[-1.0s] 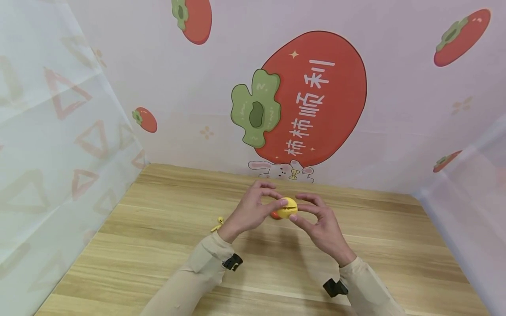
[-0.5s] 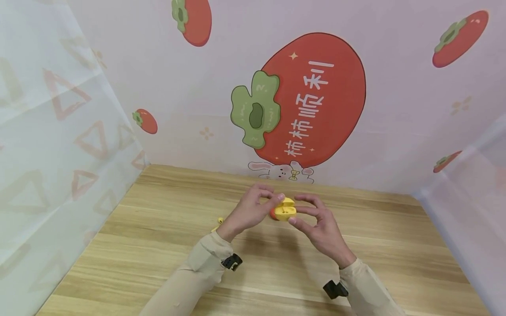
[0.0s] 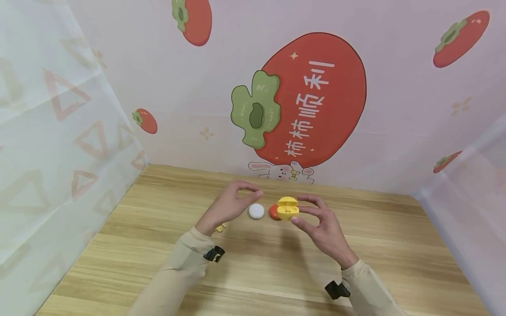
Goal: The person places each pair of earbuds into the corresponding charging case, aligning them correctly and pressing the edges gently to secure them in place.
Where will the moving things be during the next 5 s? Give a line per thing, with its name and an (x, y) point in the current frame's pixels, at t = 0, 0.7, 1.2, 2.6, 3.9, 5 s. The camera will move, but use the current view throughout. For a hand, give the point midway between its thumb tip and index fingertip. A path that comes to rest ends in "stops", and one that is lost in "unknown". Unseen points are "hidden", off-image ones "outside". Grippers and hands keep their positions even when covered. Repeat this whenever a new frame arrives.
yellow earbud: (221, 222) (221, 222) (221, 222) (225, 218) (252, 200) (289, 204)
left hand: (262, 195) (228, 211) (219, 218) (223, 220) (252, 203) (291, 207)

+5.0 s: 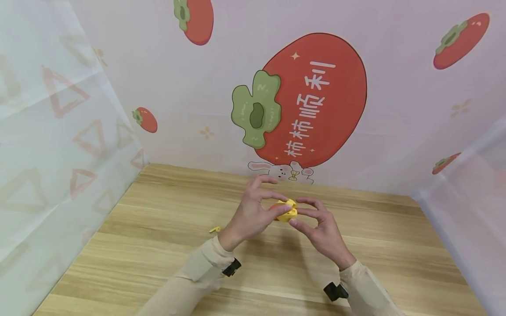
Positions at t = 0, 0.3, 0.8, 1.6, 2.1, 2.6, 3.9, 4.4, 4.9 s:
yellow earbud: (216, 230) (216, 230) (216, 230) (216, 230) (216, 230) (216, 230) (216, 230) (221, 228) (224, 223)
left hand: (291, 207) (293, 208) (292, 210) (289, 213) (287, 212) (264, 208) (215, 230) (217, 231) (221, 227)

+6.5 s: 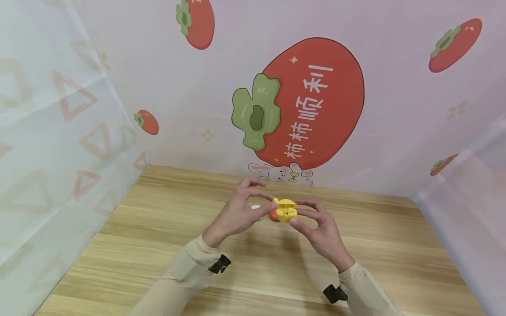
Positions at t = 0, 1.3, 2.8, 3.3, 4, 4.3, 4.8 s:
yellow earbud: (275, 201) (282, 205) (280, 210) (280, 210) hidden hidden hidden

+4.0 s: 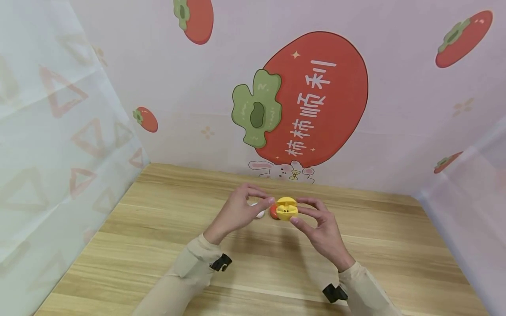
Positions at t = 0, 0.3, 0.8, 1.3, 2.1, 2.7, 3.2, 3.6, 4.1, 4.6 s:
yellow round charging case: (286, 209) (286, 209) (284, 211) (283, 211) (286, 211) (288, 209) (282, 210) (262, 207) (238, 206) (236, 209)
left hand: (273, 203) (277, 198) (278, 203) (280, 206) (283, 208) (289, 213) (282, 213) (263, 210) (238, 207) (236, 211)
right hand: (291, 216) (291, 216) (289, 218) (288, 218) (289, 217) (291, 214) (290, 215) (298, 216) (306, 218) (308, 222)

